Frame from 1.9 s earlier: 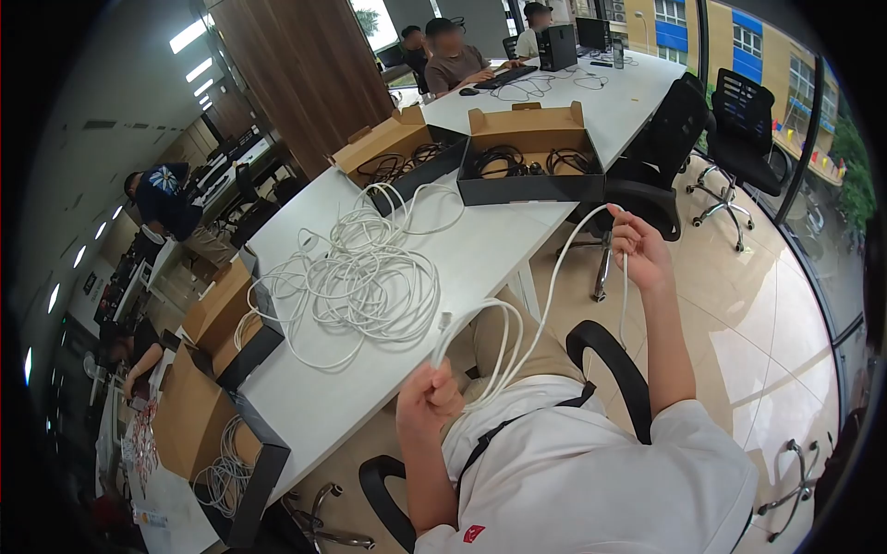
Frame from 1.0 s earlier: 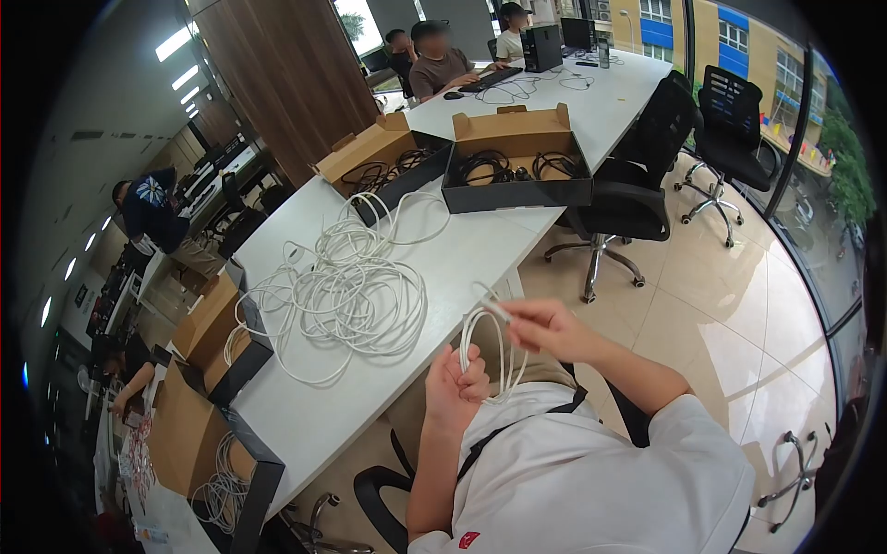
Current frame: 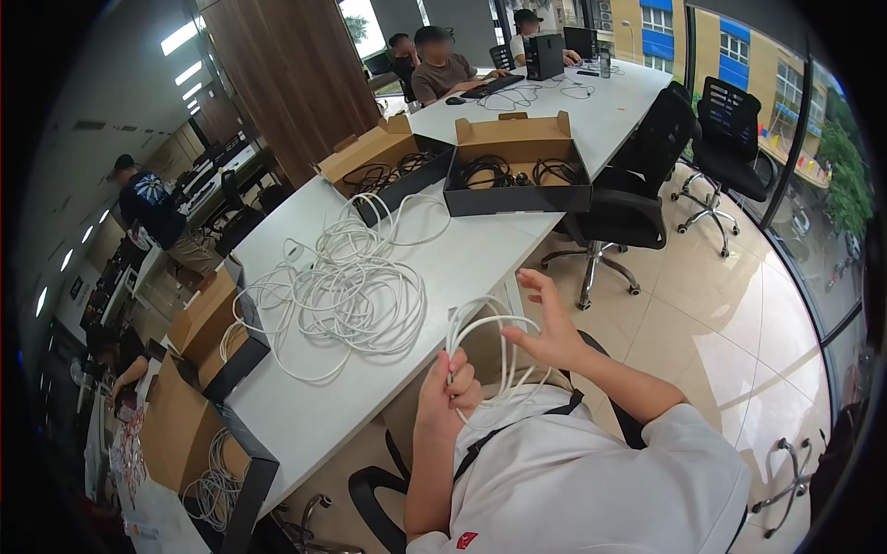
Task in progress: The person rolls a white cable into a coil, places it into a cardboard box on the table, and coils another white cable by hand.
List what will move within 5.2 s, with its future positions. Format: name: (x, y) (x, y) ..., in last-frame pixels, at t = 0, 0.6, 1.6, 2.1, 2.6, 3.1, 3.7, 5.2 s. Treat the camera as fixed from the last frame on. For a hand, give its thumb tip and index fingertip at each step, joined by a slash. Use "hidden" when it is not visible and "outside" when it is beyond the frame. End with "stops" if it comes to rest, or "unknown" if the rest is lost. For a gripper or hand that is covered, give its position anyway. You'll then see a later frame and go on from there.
white cable: (492, 353) (501, 351) (507, 363) (419, 334) (367, 383) (376, 383) (440, 329) (408, 348)
left hand: (437, 350)/(451, 371) (453, 358)/(464, 383) (454, 354)/(472, 381) (361, 349)/(379, 368) (288, 395)/(306, 423) (308, 404)/(333, 428) (428, 358)/(444, 375) (380, 360)/(402, 370)
right hand: (508, 329)/(524, 275) (516, 333)/(507, 333) (510, 320)/(513, 338) (494, 396)/(492, 337) (522, 375)/(530, 373) (544, 289)/(550, 303) (501, 306)/(467, 289) (455, 418)/(435, 391)

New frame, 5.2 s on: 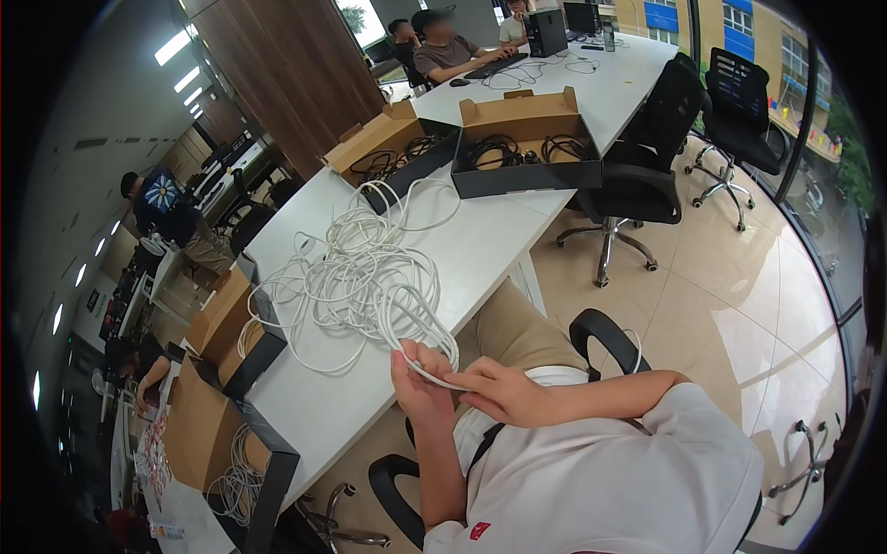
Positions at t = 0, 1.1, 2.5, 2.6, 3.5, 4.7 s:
white cable: (419, 337) (470, 352) (363, 375) (371, 371) (412, 340) (410, 351)
left hand: (390, 350)/(413, 359) (408, 346)/(432, 357) (301, 393)/(324, 406) (313, 389)/(337, 403) (366, 358)/(398, 358) (352, 363)/(376, 370)
right hand: (469, 405)/(448, 379) (455, 285)/(493, 297) (516, 275)/(518, 285) (510, 266)/(500, 271) (430, 383)/(403, 364) (470, 385)/(444, 369)

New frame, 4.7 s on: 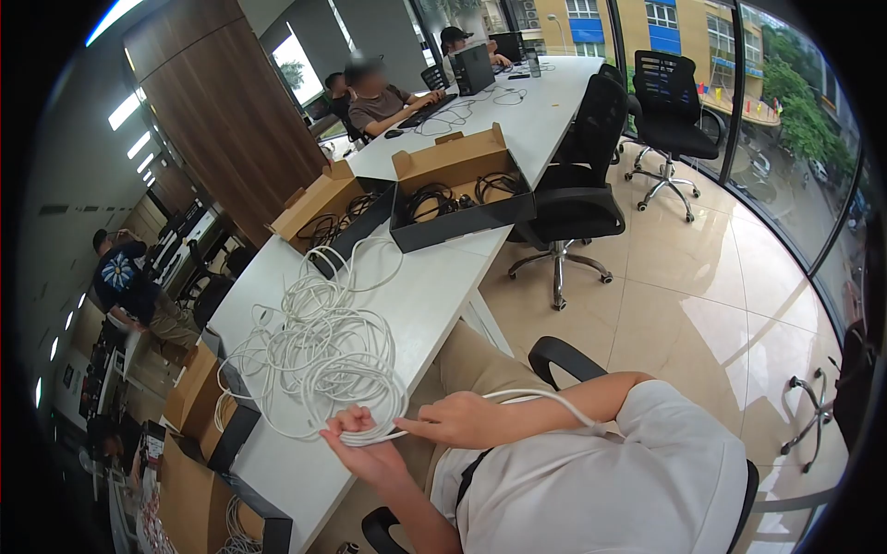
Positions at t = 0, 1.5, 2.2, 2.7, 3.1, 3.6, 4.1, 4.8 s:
white cable: (370, 409) (438, 415) (453, 422) (441, 416) (420, 442) (382, 474) (353, 465) (199, 419)
left hand: (319, 427)/(342, 430) (376, 419)/(389, 437) (400, 414)/(415, 427) (387, 417)/(408, 406) (368, 447)/(386, 436) (333, 479)/(331, 470) (290, 480)/(291, 477) (271, 478)/(273, 467)
right hand: (434, 431)/(405, 421) (446, 364)/(419, 353) (448, 387)/(419, 377) (433, 387)/(399, 382) (395, 423)/(353, 409) (342, 473)/(312, 476) (298, 462)/(289, 460) (192, 400)/(199, 400)

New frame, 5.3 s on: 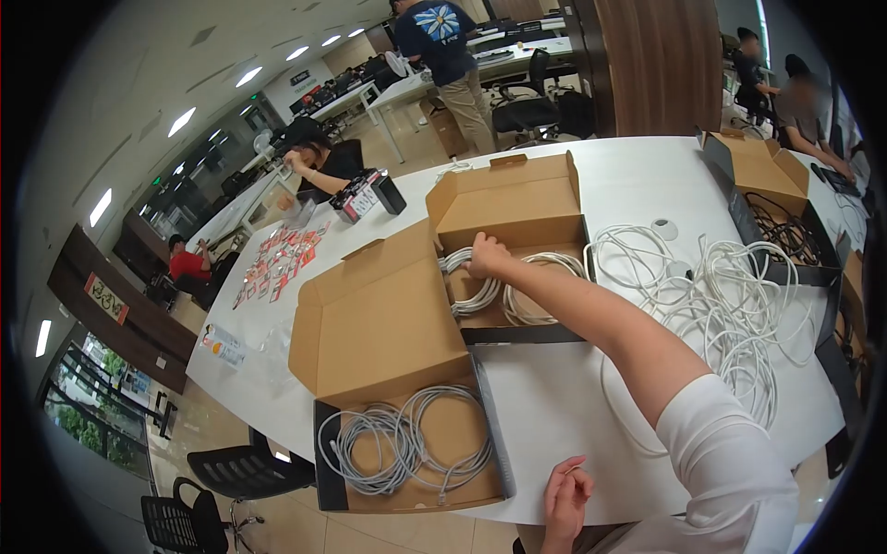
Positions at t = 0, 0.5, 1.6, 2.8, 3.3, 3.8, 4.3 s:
tangled bunch of white cables: (714, 312) (714, 312) (714, 312) (714, 312) (707, 341) (688, 333) (690, 337)
left hand: (568, 478)/(579, 459) (572, 477)/(585, 458) (574, 482)/(581, 466) (736, 481)/(756, 457) (739, 485)/(745, 474) (706, 493)/(706, 494) (705, 517)/(711, 515)
right hand: (461, 265)/(481, 246) (460, 289)/(482, 246) (462, 250)/(476, 233) (786, 446)/(786, 430) (784, 459)/(793, 438) (767, 479)/(787, 455) (749, 497)/(749, 470)

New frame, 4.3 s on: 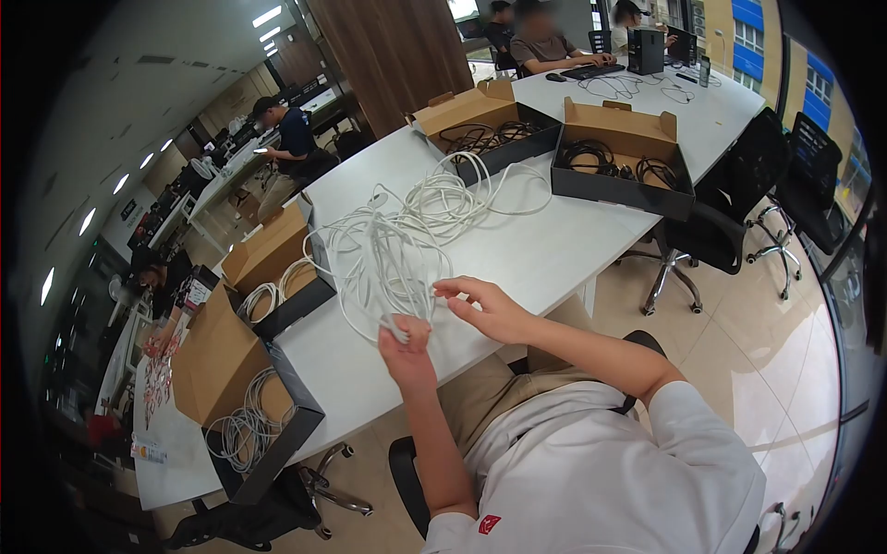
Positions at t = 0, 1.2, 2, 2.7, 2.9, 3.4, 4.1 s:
white cable: hidden (512, 274) (479, 301) (526, 288) (535, 300) (508, 300) (543, 289)
tangled bunch of white cables: (399, 252) (416, 253) (421, 246) (449, 244) (447, 248) (435, 248) (453, 253)
left hand: (382, 327)/(403, 329) (341, 336)/(364, 332) (365, 309)/(367, 304) (447, 293)/(432, 304) (399, 296)/(393, 314) (302, 340)/(289, 333) (350, 271)/(367, 283)
right hand: (452, 304)/(438, 288) (550, 227)/(547, 241) (506, 266)/(513, 273) (547, 256)/(535, 255) (572, 241)/(562, 242) (601, 231)/(594, 228) (592, 225)/(580, 229)

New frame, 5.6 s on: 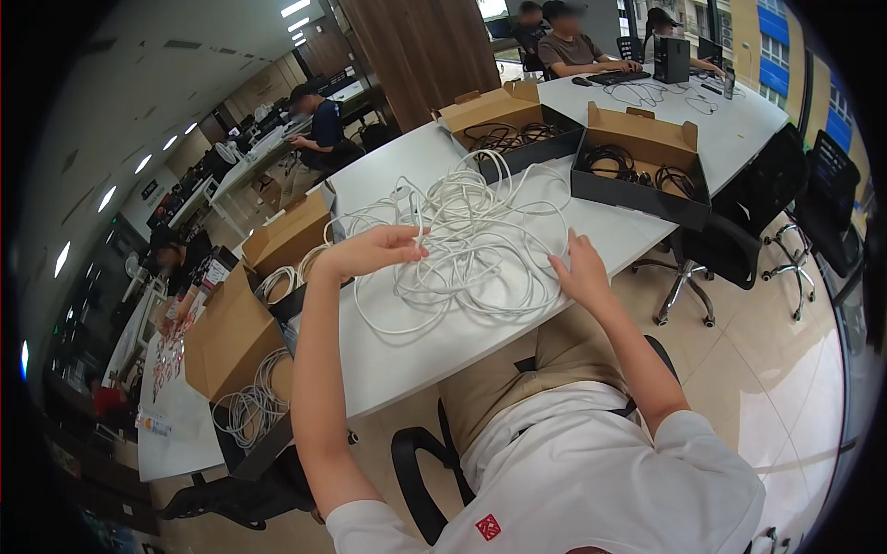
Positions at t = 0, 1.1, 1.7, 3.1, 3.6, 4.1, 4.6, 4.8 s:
white cable: (527, 263) (485, 237) (552, 213) (634, 136) (565, 283) (538, 241) (537, 262) (534, 257)
tangled bunch of white cables: (464, 247) (444, 256) (460, 251) (482, 248) stops
left hand: (410, 246)/(418, 227) (413, 299)/(400, 287) (450, 278)/(432, 245) (433, 232)/(425, 207) (548, 152)/(556, 162) (550, 116)/(578, 128) (552, 157)/(571, 152) (526, 231)/(498, 185)
right hand: (560, 256)/(567, 249) (527, 234)/(522, 222) (590, 189)/(575, 183) (726, 178)/(718, 177) (694, 211)/(672, 217) (563, 230)/(548, 235) (541, 309)/(513, 286) (542, 268)/(520, 260)

